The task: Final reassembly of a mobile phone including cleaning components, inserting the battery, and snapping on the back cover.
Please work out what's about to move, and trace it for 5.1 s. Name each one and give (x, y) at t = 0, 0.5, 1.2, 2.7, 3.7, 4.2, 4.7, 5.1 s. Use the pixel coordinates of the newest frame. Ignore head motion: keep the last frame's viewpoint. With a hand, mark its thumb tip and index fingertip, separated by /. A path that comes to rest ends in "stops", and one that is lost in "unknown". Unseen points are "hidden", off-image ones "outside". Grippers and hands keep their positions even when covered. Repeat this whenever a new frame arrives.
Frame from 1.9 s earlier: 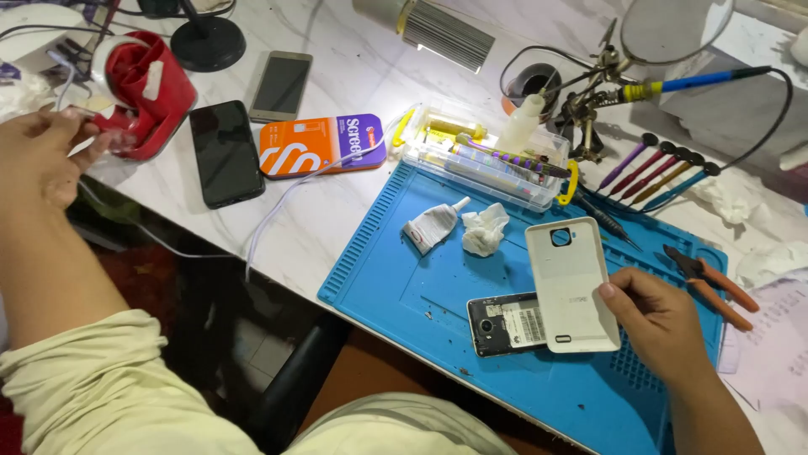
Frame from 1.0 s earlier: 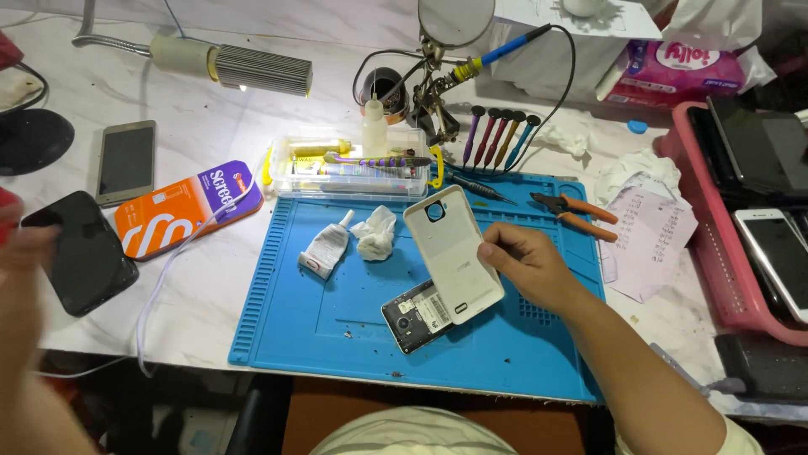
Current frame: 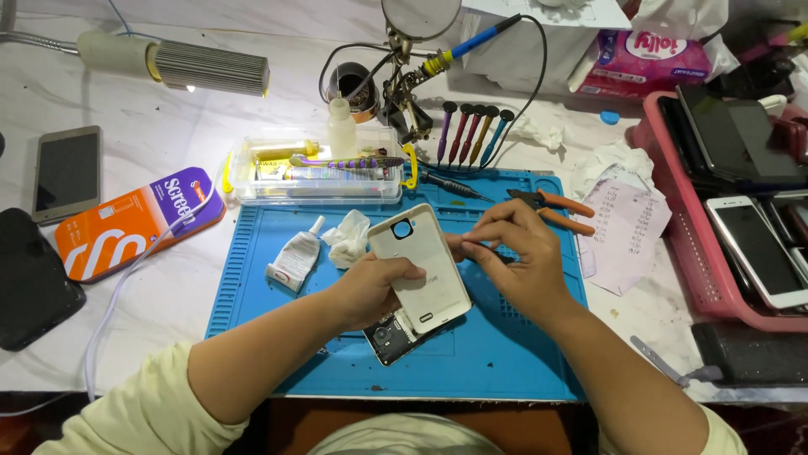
white phone back cover: (419, 268) (420, 292) (427, 308) (438, 304) (460, 270) (442, 265) (438, 268) (439, 272)
left hand: (422, 267)/(431, 256) (434, 260)/(451, 273) (419, 266)/(454, 260) (456, 320)/(454, 224) (438, 281)/(443, 274) (435, 255)/(431, 259) (436, 258)/(429, 258) (435, 260)/(427, 267)
right hand: (467, 237)/(466, 237) (478, 225)/(482, 223) (451, 263)/(467, 202) (479, 238)/(503, 210) (474, 273)/(489, 284) (457, 255)/(452, 260) (449, 261)/(447, 266) (448, 270)/(446, 272)

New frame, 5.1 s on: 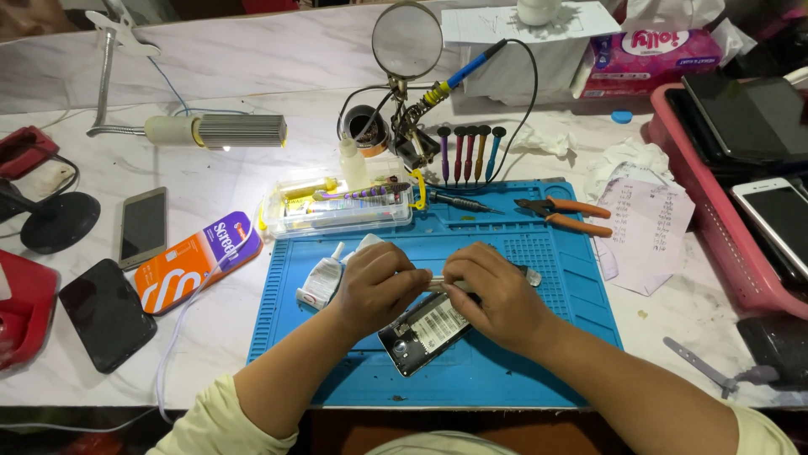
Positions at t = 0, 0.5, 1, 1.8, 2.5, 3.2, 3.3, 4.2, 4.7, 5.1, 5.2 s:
white phone back cover: (437, 283) (438, 287) (448, 287) (451, 288) (447, 279) (439, 293) (438, 293) (450, 307) (443, 309) (432, 304) (434, 297)
left hand: (432, 272)/(426, 279) (435, 279)/(424, 292) (440, 283)/(429, 294) (441, 286)/(435, 296) (434, 272)/(441, 274) (435, 277)/(431, 277) (436, 281)/(431, 282) (427, 314)/(427, 304) (425, 316)/(430, 311) (427, 288)/(417, 291) (426, 291)/(409, 286)
right hand: (445, 281)/(444, 283) (442, 289)/(448, 292) (448, 287)/(452, 289) (457, 271)/(452, 276) (449, 276)/(448, 258) (447, 275)/(447, 272) (445, 279)/(447, 280) (459, 320)/(477, 326) (456, 321)/(446, 322) (450, 282)/(442, 290) (447, 281)/(455, 283)

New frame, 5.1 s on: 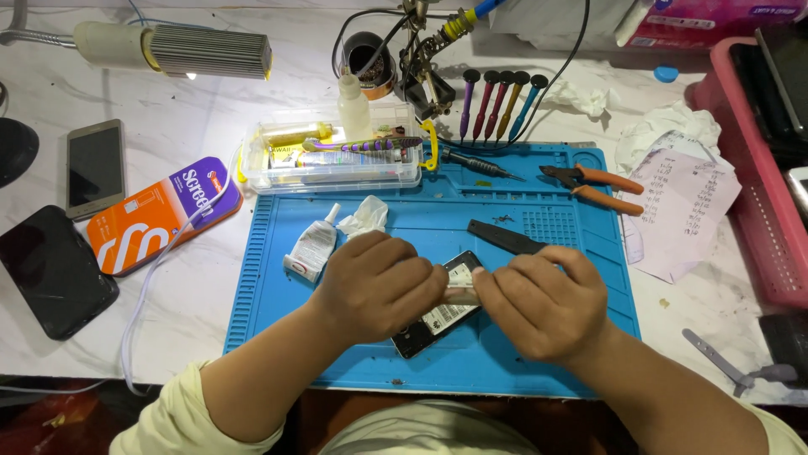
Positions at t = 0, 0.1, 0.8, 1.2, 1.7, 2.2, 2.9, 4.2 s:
white phone back cover: (460, 293) (460, 283) (470, 249) (473, 259) (461, 241) (463, 219) (412, 220) (285, 176)
left hand: (455, 273)/(441, 276) (454, 277)/(429, 267) (386, 197)/(404, 178) (423, 226)/(429, 202) (408, 215)/(415, 192) (401, 206)/(405, 174) (418, 260)/(423, 174) (248, 209)/(326, 115)
right hand: (485, 269)/(471, 275) (478, 265)/(484, 266) (488, 216)/(481, 238) (498, 206)/(474, 228) (514, 203)/(501, 177) (511, 203)/(507, 197) (491, 220)/(483, 218) (387, 171)/(377, 155)

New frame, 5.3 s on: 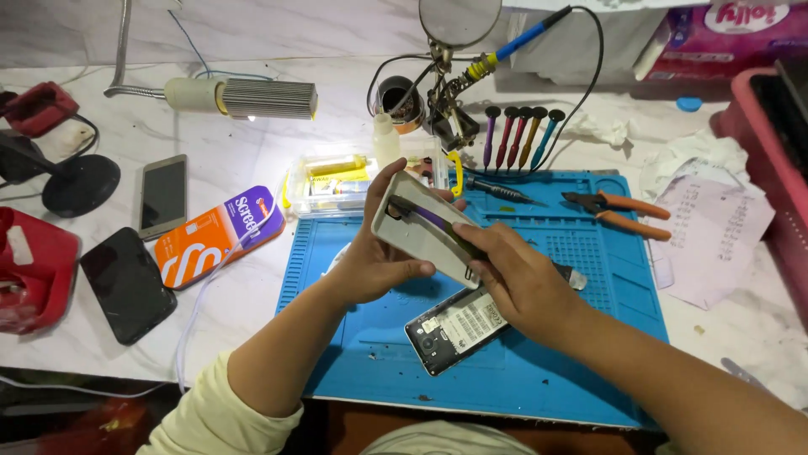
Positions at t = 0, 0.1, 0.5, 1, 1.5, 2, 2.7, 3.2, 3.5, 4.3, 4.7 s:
white phone back cover: (429, 229) (429, 229) (432, 227) (434, 237) (421, 238) (428, 246) (440, 258) (401, 224) (394, 225) (386, 225) (393, 223)
purple and yellow toothbrush: (465, 240) (462, 240) (458, 247) (444, 266) (481, 273) (504, 266) (508, 266) (561, 200) (527, 224) (509, 234) (513, 235)
left hand: (435, 267)/(392, 152) (437, 272)/(395, 153) (438, 275)/(395, 153) (434, 288)/(400, 180) (416, 288)/(367, 233) (434, 290)/(382, 248) (437, 291)/(398, 262) (427, 262)/(331, 171) (425, 257)/(369, 174) (423, 252)/(373, 183) (427, 254)/(379, 180)
right hand: (476, 258)/(455, 224) (471, 266)/(451, 235) (476, 278)/(448, 243) (477, 282)/(440, 257) (490, 272)/(495, 281) (507, 269)/(524, 270) (530, 252)/(514, 265) (580, 206)/(568, 177) (532, 229)/(524, 216) (516, 232)/(509, 225) (513, 234)/(510, 226)

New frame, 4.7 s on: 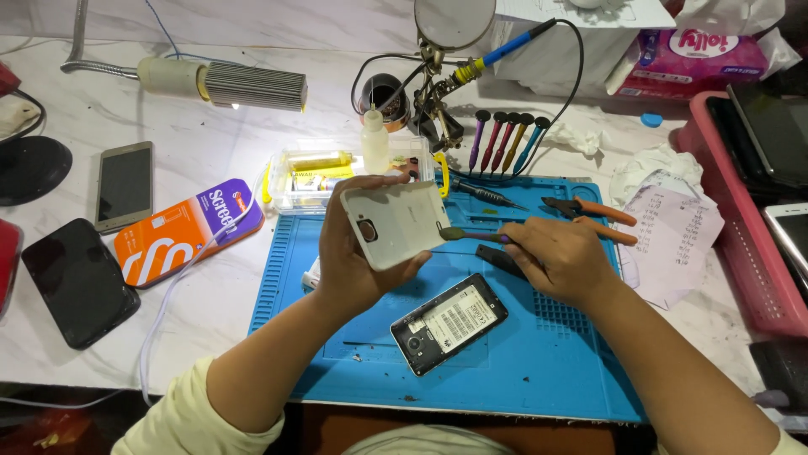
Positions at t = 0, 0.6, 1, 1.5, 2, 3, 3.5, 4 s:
white phone back cover: (396, 224) (420, 235) (415, 232) (428, 253) (436, 273) (421, 266) (418, 263) (413, 253)
purple and yellow toothbrush: (508, 239) (513, 238) (514, 239) (525, 234) (524, 226) (516, 229) (524, 215) (492, 222)
left hand: (429, 256)/(384, 180) (426, 260)/(411, 184) (422, 258)/(404, 174) (417, 250)/(432, 200) (431, 265)/(457, 230) (418, 222)/(461, 269) (407, 214)/(456, 254) (394, 212)/(443, 224)
right hand: (506, 237)/(502, 230) (511, 232)/(510, 226) (514, 235)/(513, 228) (527, 236)/(522, 222) (529, 232)/(525, 216) (521, 225)/(516, 215) (525, 220)/(519, 204) (513, 231)/(486, 216)

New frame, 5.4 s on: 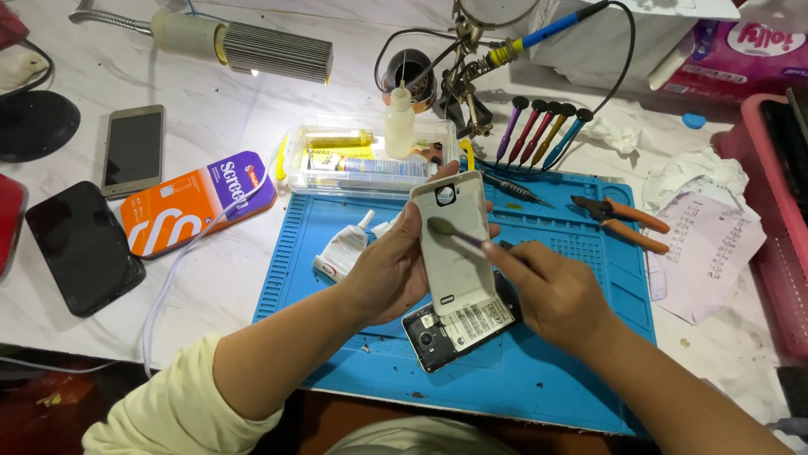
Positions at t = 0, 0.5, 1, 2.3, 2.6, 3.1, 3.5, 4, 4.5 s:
white phone back cover: (453, 241) (450, 245) (397, 209) (376, 210) (407, 218) (418, 222) (422, 225) (427, 225) (436, 232)
purple and yellow toothbrush: (490, 249) (483, 252) (484, 244) (455, 278) (466, 265) (462, 265) (488, 233) (465, 263) (481, 234)
left hand: (412, 203)/(454, 168) (405, 194)/(470, 190) (327, 175)/(407, 158) (303, 182)/(379, 160) (332, 196)/(390, 160) (348, 209)/(400, 168) (357, 212)/(399, 170) (365, 213)/(401, 171) (384, 216)/(414, 178)
right hand: (511, 271)/(491, 248) (517, 268)/(482, 250) (502, 269)/(474, 250) (486, 283)/(458, 268) (496, 275)/(465, 258) (493, 277)/(459, 257) (506, 265)/(474, 241) (492, 272)/(461, 254) (507, 256)/(475, 231)

